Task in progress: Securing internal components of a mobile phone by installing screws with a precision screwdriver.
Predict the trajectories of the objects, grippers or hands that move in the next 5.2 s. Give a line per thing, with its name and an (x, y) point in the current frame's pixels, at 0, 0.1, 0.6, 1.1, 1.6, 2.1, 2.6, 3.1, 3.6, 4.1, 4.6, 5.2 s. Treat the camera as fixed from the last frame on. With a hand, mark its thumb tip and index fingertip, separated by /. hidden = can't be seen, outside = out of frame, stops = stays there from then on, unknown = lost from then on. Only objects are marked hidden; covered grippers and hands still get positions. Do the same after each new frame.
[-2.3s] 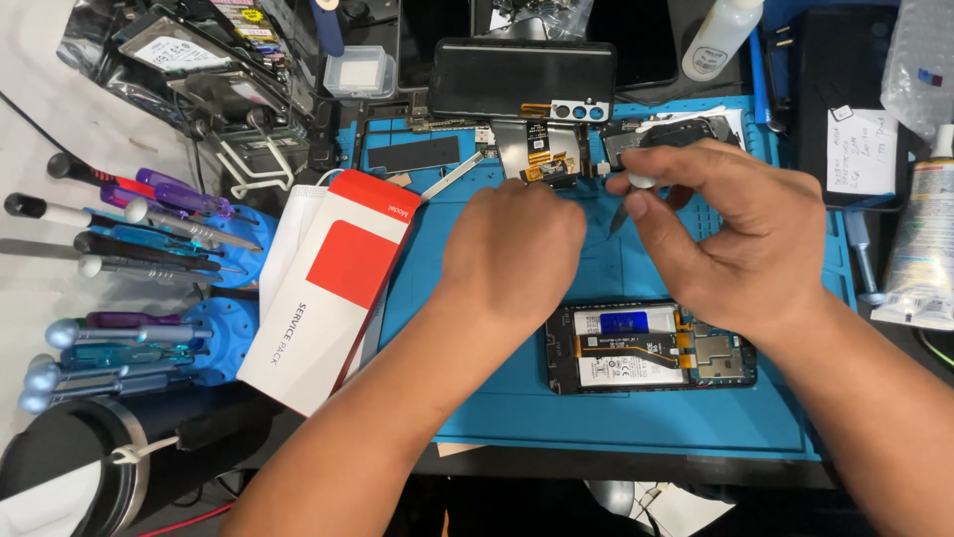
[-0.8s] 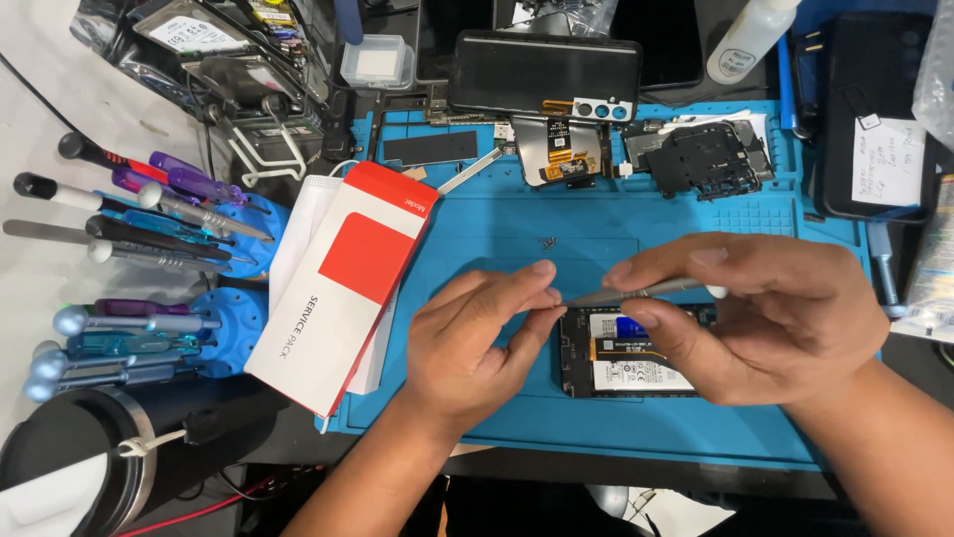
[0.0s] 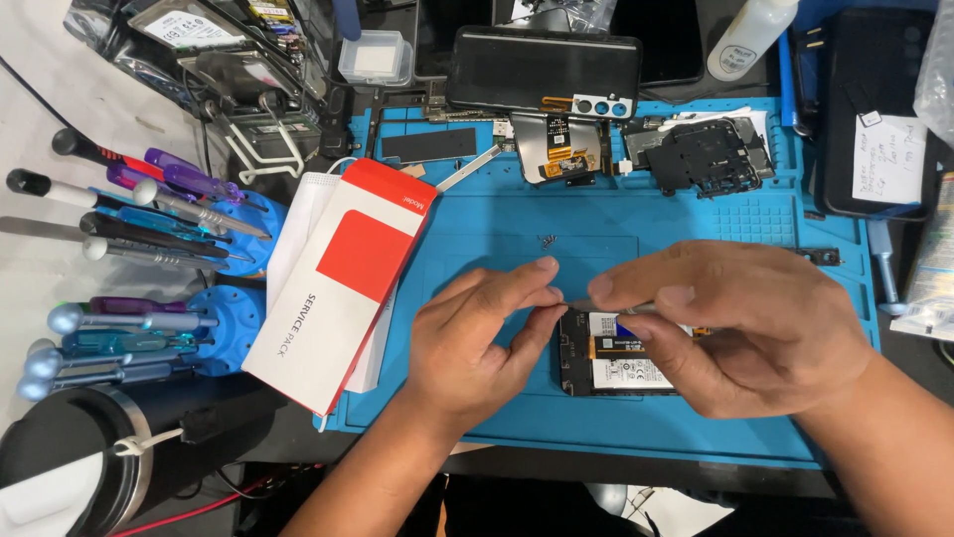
silver precision screwdriver with white cap: (626, 309) (621, 314) (616, 328) (613, 334) (615, 334) (617, 333) (619, 332) (613, 338) (641, 266) (648, 212) (670, 267) (653, 316)
left hand: (559, 301)/(548, 266) (564, 306)/(548, 264) (547, 341)/(592, 283) (549, 338)/(594, 289) (619, 339)/(592, 324) (601, 335)/(611, 330) (605, 332)/(613, 321) (535, 299)/(557, 280) (491, 258)/(506, 268) (525, 252)/(535, 264) (560, 314)/(549, 315) (565, 336)/(537, 336)
right hand: (641, 329)/(673, 301) (641, 324)/(651, 308) (619, 337)/(604, 320) (618, 337)/(595, 322) (610, 347)/(596, 309) (617, 342)/(593, 313) (622, 326)/(597, 308) (623, 329)/(596, 325) (654, 258)/(653, 224) (654, 202)/(658, 159) (659, 280)/(736, 207) (655, 335)/(721, 277)

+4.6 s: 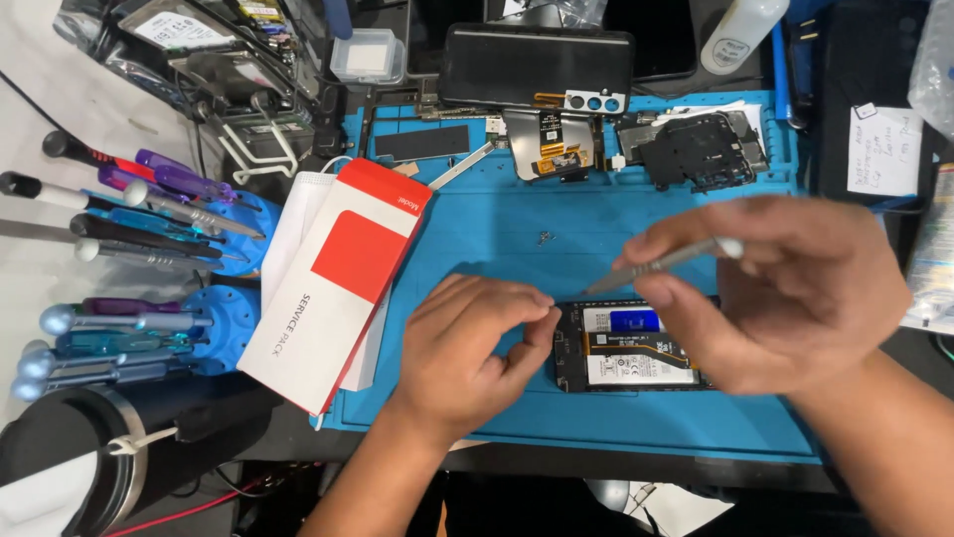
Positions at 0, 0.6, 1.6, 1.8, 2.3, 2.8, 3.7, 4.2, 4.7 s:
silver precision screwdriver with white cap: (659, 265) (642, 315) hidden hidden hidden hidden hidden (581, 318) (583, 323)
left hand: (552, 314)/(540, 314) (556, 335)/(526, 336) (542, 375)/(562, 332) (542, 372)/(558, 334) (613, 370)/(563, 349) (596, 359)/(578, 355) (599, 358)/(580, 348) (547, 342)/(564, 333) (544, 336)/(564, 328)
right hand: (649, 279)/(722, 205) (646, 334)/(708, 276) (600, 365)/(576, 342) (601, 370)/(572, 346) (589, 378)/(570, 354) (582, 381)/(568, 333) (599, 362)/(567, 343) (587, 376)/(580, 338) (614, 354)/(582, 347)

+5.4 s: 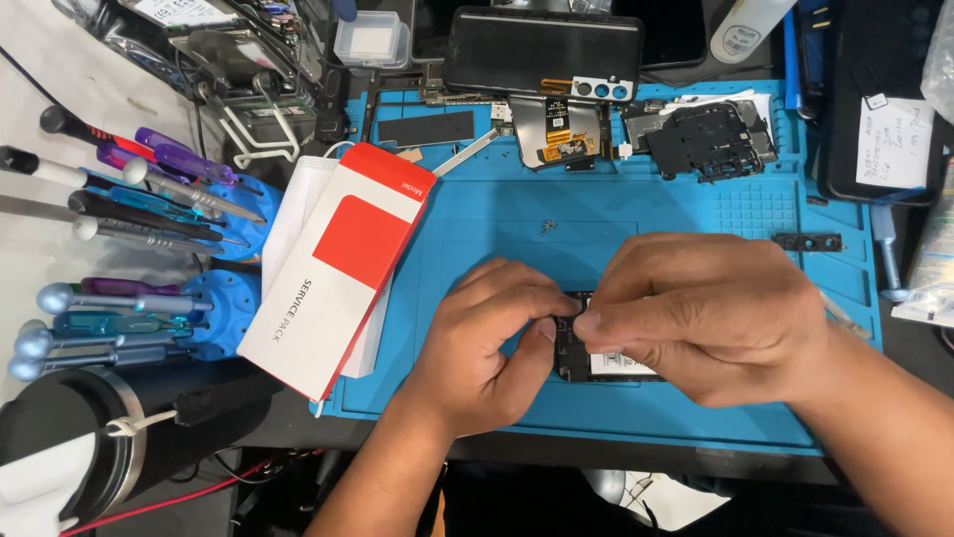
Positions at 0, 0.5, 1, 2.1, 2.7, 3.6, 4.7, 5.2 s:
silver precision screwdriver with white cap: hidden hidden (601, 323) (595, 327) (596, 336) (599, 349) hidden hidden
left hand: (545, 317)/(572, 314) (543, 324)/(570, 317) (548, 343)/(576, 335) (578, 400)/(602, 346) (580, 406)/(600, 336) (579, 403)/(611, 349) (558, 384)/(562, 369) (563, 382)/(568, 364)
right hand: (613, 343)/(586, 332) (609, 333)/(577, 309) (612, 330)/(580, 301) (607, 333)/(575, 305) (606, 358)/(581, 329) (622, 346)/(588, 314) (592, 359)/(568, 322) (607, 342)/(586, 316)

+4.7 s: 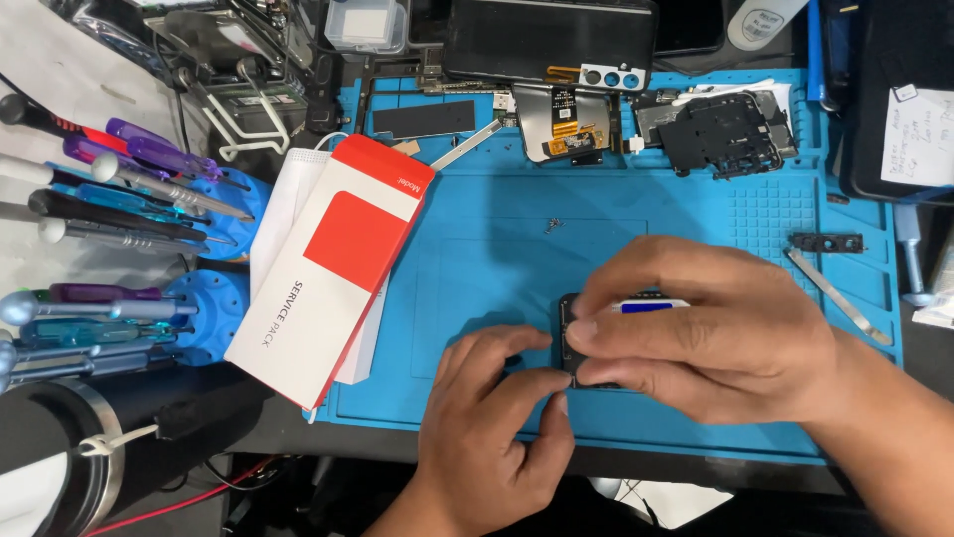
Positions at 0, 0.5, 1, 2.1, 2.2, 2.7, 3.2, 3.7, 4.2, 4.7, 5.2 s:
silver precision screwdriver with white cap: hidden hidden hidden hidden hidden hidden hidden hidden (620, 337) (666, 213) (661, 206)
left hand: (560, 395)/(565, 380) (566, 393)/(571, 374) (564, 391)/(570, 376) (563, 392)/(571, 377) (565, 391)/(570, 376) (564, 391)/(572, 379) (564, 393)/(571, 377) (563, 393)/(572, 375) (572, 397)/(575, 365) (599, 395)/(602, 338) (542, 240)/(543, 235)
right hand: (599, 374)/(574, 335) (615, 356)/(594, 329) (621, 363)/(590, 338) (635, 373)/(596, 358) (615, 371)/(598, 355) (602, 396)/(592, 358) (634, 371)/(593, 356) (638, 364)/(599, 359) (638, 333)/(620, 317) (676, 196)/(685, 156) (669, 190)/(671, 144)

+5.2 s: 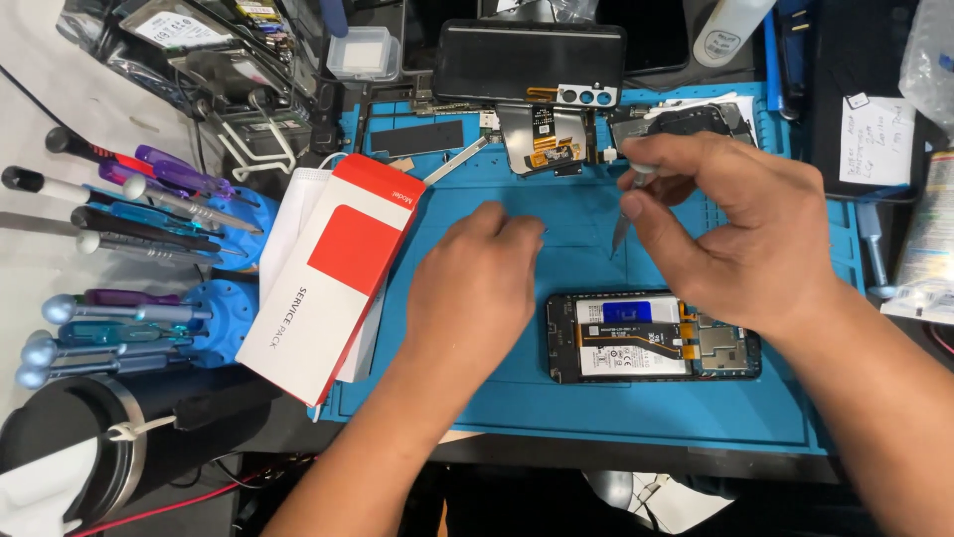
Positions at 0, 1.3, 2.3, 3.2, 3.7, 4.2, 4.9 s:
silver precision screwdriver with white cap: (626, 209) (602, 314) (566, 324) hidden hidden hidden hidden
left hand: (527, 245)/(528, 241) (531, 331)/(518, 324) (537, 338)/(503, 296) (513, 367)/(525, 317) (572, 353)/(545, 352) (557, 347)/(557, 338) (499, 343)/(532, 317)
right hand: (634, 194)/(630, 153) (629, 323)/(658, 280) (589, 340)/(585, 304) (580, 363)/(542, 354) (561, 368)/(536, 342) (546, 360)/(521, 335) (551, 364)/(525, 351)

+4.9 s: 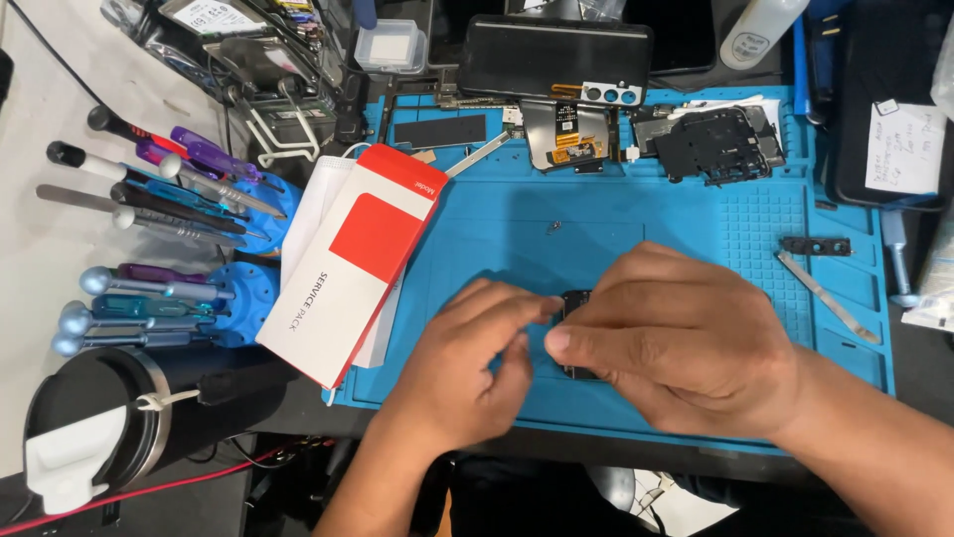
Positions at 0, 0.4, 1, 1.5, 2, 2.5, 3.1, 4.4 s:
silver precision screwdriver with white cap: hidden hidden (666, 191) (665, 191) (679, 281) (635, 328) hidden hidden
left hand: (521, 334)/(555, 309) (529, 298)/(539, 264) (509, 240)/(523, 251) (521, 244)/(537, 237) (569, 330)/(548, 330) (564, 348)/(519, 345) (558, 378)/(559, 308) (609, 368)/(600, 371)
right hand: (576, 355)/(552, 340) (591, 351)/(551, 346) (678, 174)/(670, 131) (674, 180)/(669, 133) (664, 299)/(722, 281) (644, 359)/(699, 299) (617, 357)/(595, 335) (614, 388)/(588, 360)

